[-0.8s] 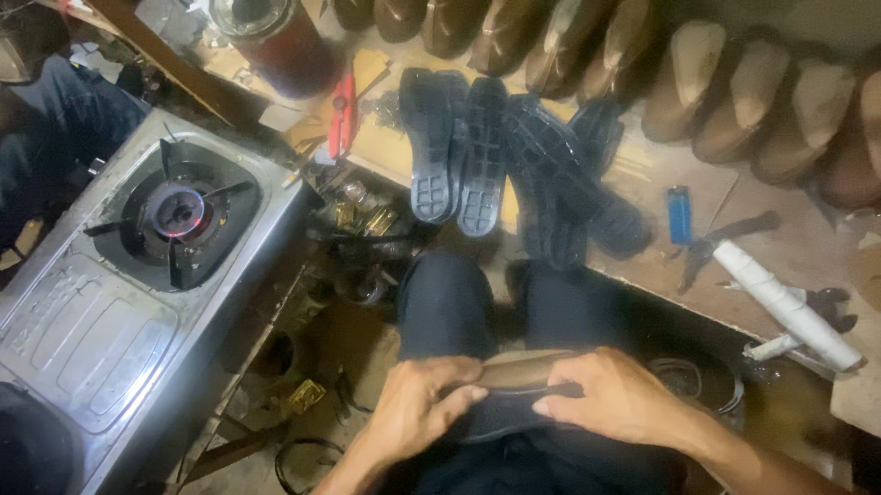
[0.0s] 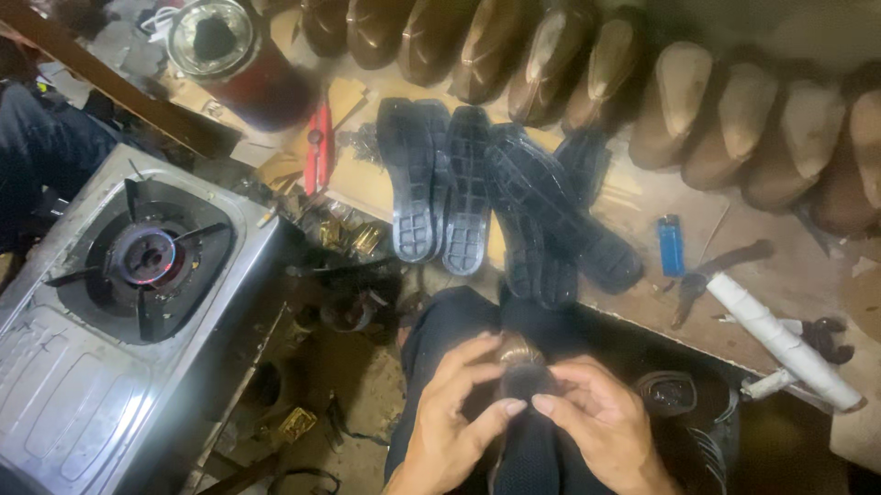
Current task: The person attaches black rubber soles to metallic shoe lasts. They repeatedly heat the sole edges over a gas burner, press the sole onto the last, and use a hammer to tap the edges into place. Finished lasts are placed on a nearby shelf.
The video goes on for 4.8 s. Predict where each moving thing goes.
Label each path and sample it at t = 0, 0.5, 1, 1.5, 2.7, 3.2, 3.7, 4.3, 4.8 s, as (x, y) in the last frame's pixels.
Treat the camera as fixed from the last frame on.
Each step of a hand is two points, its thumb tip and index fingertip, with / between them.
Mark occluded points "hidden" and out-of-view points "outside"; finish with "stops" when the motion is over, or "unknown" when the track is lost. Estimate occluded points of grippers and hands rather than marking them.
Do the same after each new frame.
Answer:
shoe last with brown upper and black rubber sole: (524, 408) (526, 414) (528, 416) (526, 432) (494, 424) (470, 438) (479, 382) (489, 385) (499, 391)
left hand: (513, 407)/(500, 371) (516, 391)/(499, 375) (515, 382)/(505, 327) (519, 400)/(503, 367) (468, 422)/(453, 379) (472, 455)/(461, 429) (450, 404)/(442, 372) (485, 408)/(487, 355) (490, 401)/(495, 361)
right hand: (544, 406)/(549, 379) (543, 396)/(543, 374) (543, 380)/(546, 356) (541, 415)/(551, 385) (518, 450)/(530, 414) (491, 449)/(504, 432) (521, 401)/(525, 361) (512, 407)/(518, 389) (510, 386)/(526, 375)

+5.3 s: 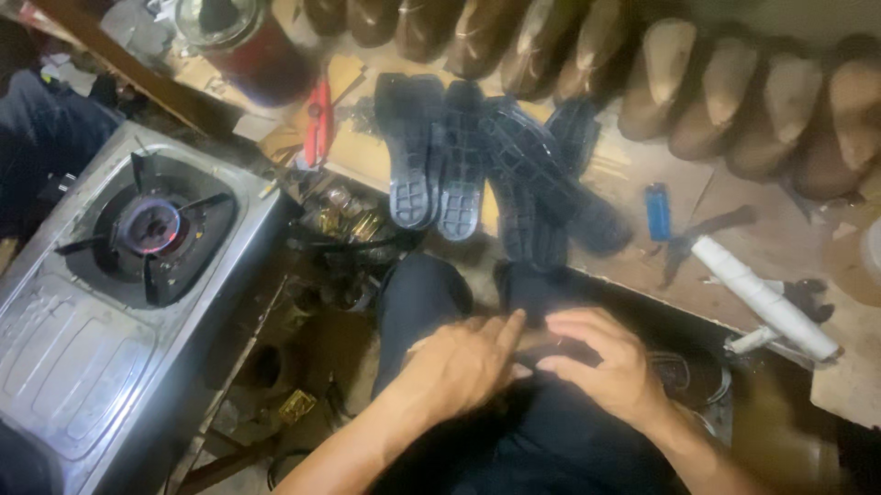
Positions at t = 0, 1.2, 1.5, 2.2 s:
shoe last with brown upper and black rubber sole: (530, 355) (526, 364) (527, 366) (517, 320)
left hand: (522, 371)/(515, 311) (518, 387)/(517, 330) (516, 391)/(517, 332) (492, 346)/(474, 274)
right hand: (548, 367)/(553, 326) (556, 384)/(546, 346) (538, 378)/(537, 348) (549, 410)/(565, 315)

